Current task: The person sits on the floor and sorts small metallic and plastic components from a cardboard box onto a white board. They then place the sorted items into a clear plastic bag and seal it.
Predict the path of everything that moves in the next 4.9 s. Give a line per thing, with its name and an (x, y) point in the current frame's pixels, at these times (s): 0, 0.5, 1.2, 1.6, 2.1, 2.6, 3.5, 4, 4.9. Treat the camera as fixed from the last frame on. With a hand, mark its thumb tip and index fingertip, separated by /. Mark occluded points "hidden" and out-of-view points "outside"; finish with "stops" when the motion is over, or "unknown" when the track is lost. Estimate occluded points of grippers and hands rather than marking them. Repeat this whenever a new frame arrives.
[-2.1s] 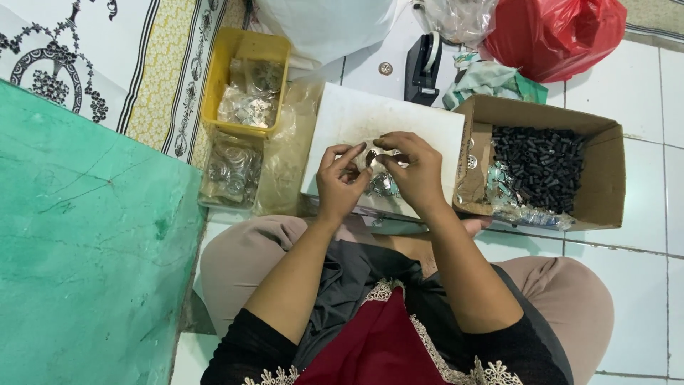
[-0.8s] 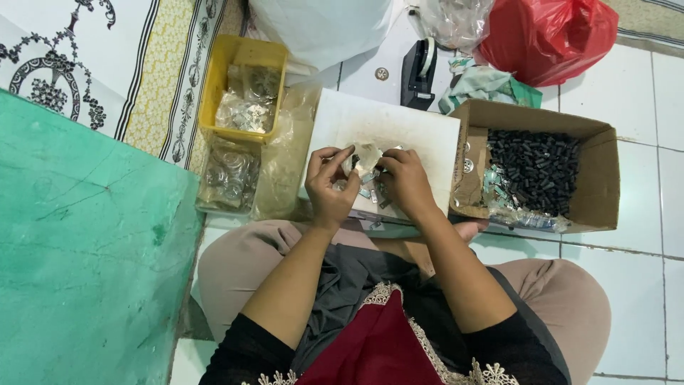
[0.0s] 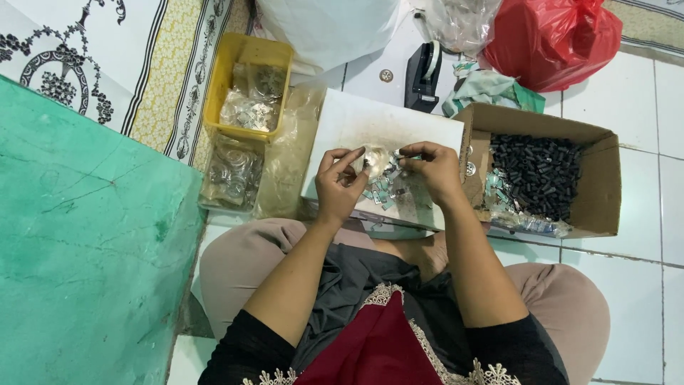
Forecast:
small clear plastic bag: (374, 161) (368, 163) (351, 149) (359, 155) (366, 158) (370, 163) (372, 164) (363, 166) (362, 155)
left hand: (363, 172)/(359, 149) (367, 174)/(363, 149) (345, 164)/(336, 139) (351, 167)/(344, 142) (357, 170)/(354, 146) (360, 173)/(360, 150) (366, 175)/(363, 150) (363, 172)/(359, 147) (351, 168)/(351, 151)
right hand: (394, 167)/(398, 152) (374, 159)/(372, 145) (363, 203)/(388, 145) (361, 176)/(377, 147) (398, 175)/(387, 160) (393, 173)/(390, 160) (392, 159)/(391, 146) (371, 163)/(364, 153) (379, 166)/(375, 164)

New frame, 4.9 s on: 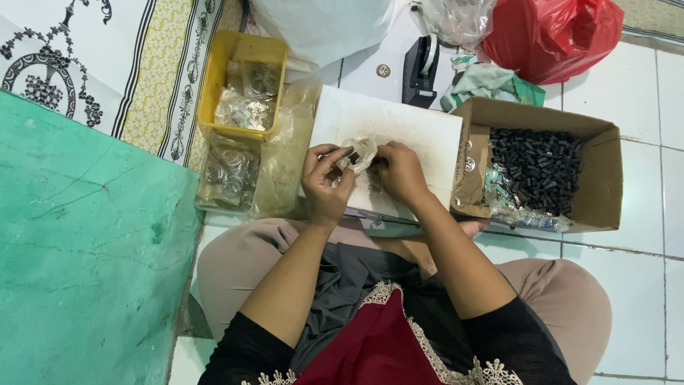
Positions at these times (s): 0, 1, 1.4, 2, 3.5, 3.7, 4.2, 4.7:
right hand: (378, 163)/(373, 161) (367, 154)/(363, 150) (378, 157)/(380, 152) (397, 185)/(395, 167) (366, 129)/(367, 122) (377, 156)/(367, 146) (389, 190)/(376, 175) (386, 182)/(382, 173)

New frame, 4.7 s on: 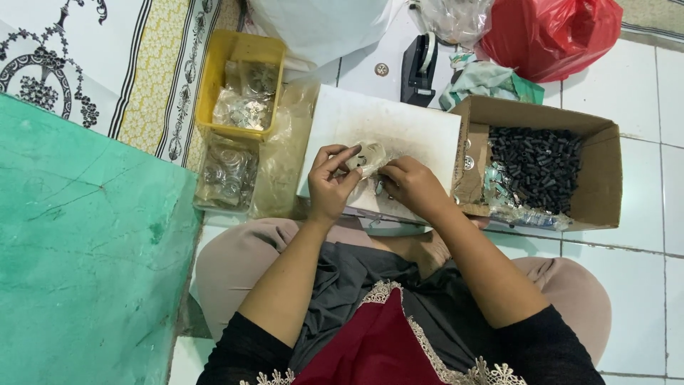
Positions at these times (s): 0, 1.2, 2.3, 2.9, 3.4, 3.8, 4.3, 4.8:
right hand: (386, 181)/(381, 172) (404, 202)/(400, 173) (387, 183)/(382, 176) (403, 159)/(401, 147) (368, 158)/(365, 147) (391, 178)/(389, 163) (380, 212)/(376, 192) (389, 217)/(385, 212)

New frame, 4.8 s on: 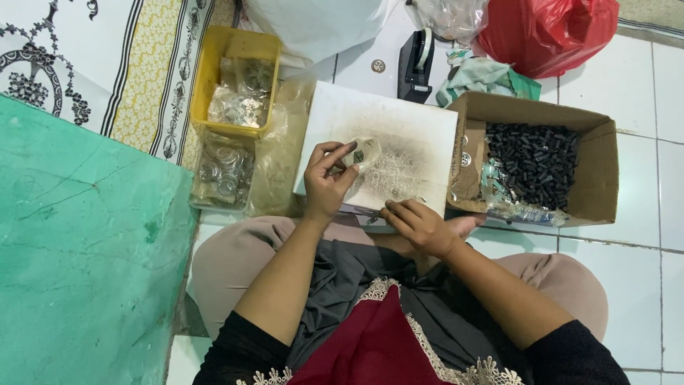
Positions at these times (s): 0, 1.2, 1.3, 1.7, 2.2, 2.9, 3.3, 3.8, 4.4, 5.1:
small clear plastic bag: (363, 154) (356, 161) (356, 162) (368, 159) (379, 177) (411, 206) (445, 236) (446, 244) (445, 204) (410, 168)
left hand: (356, 165)/(351, 143) (356, 166)/(348, 140) (358, 166)/(349, 139) (356, 167)/(349, 141) (378, 190)/(372, 173) (419, 193)/(419, 191) (437, 223)/(435, 219) (439, 227)/(424, 227) (424, 192)/(440, 152) (397, 219)/(381, 190)
right hand: (386, 213)/(382, 209) (359, 149)/(357, 150) (359, 150)/(356, 147) (379, 139)/(379, 125) (384, 162)/(394, 158) (423, 224)/(421, 186) (454, 220)/(460, 219) (467, 235)/(477, 232) (477, 200)/(499, 165) (428, 153)/(432, 148)

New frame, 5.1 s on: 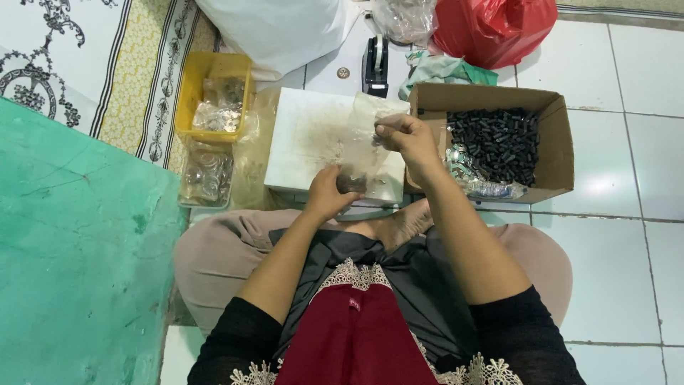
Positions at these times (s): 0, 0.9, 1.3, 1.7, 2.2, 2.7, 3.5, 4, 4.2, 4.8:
small clear plastic bag: (366, 148) (359, 149) (354, 152) (360, 146) (363, 158) (359, 158) (359, 161) (356, 167) stops
pile of small metal pieces: hidden hidden (350, 179) (354, 178) (361, 175) (358, 173) (359, 168) hidden hidden hidden
left hand: (363, 197)/(348, 173) (353, 182)/(334, 151) (355, 132)/(337, 120) (356, 130)/(347, 118) (349, 120)/(357, 116) (337, 114)/(346, 103) (340, 164)/(362, 135) (351, 178)/(353, 154) (352, 175)/(353, 155) (350, 157)/(349, 155)
right hand: (373, 129)/(378, 125) (368, 111)/(372, 101) (362, 108)/(365, 105) (399, 86)/(402, 86) (384, 130)/(380, 122) (367, 145)/(371, 124) (354, 191)/(360, 146) (352, 198)/(358, 155) (350, 196)/(356, 155) (348, 193)/(354, 152)

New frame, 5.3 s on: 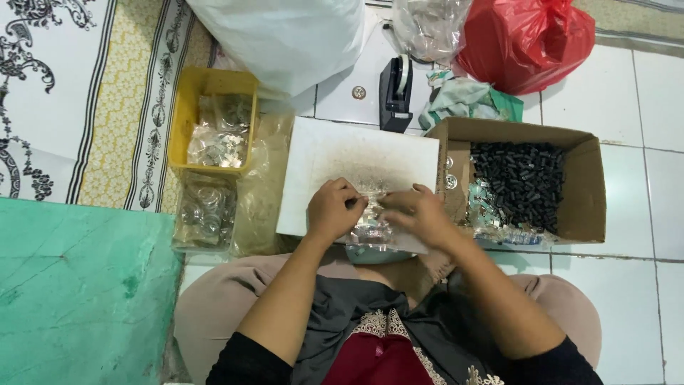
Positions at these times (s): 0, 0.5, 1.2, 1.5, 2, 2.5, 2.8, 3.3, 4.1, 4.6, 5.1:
left hand: (365, 202)/(361, 203) (365, 201)/(359, 205) (364, 203)/(358, 205) (363, 203)/(358, 206) (364, 202)/(358, 205) (364, 201)/(359, 205) (364, 203)/(358, 206) (364, 203)/(361, 203) (365, 209)/(367, 196) (364, 210)/(367, 194) (358, 201)/(364, 176)
right hand: (380, 217)/(381, 206) (415, 106)/(418, 102) (402, 111)/(417, 113) (408, 111)/(417, 114) (408, 126)/(421, 123) (404, 127)/(419, 123) (407, 133)/(417, 131) (409, 133)/(413, 129) (374, 216)/(375, 212) (372, 214)/(382, 201) (377, 214)/(396, 195)

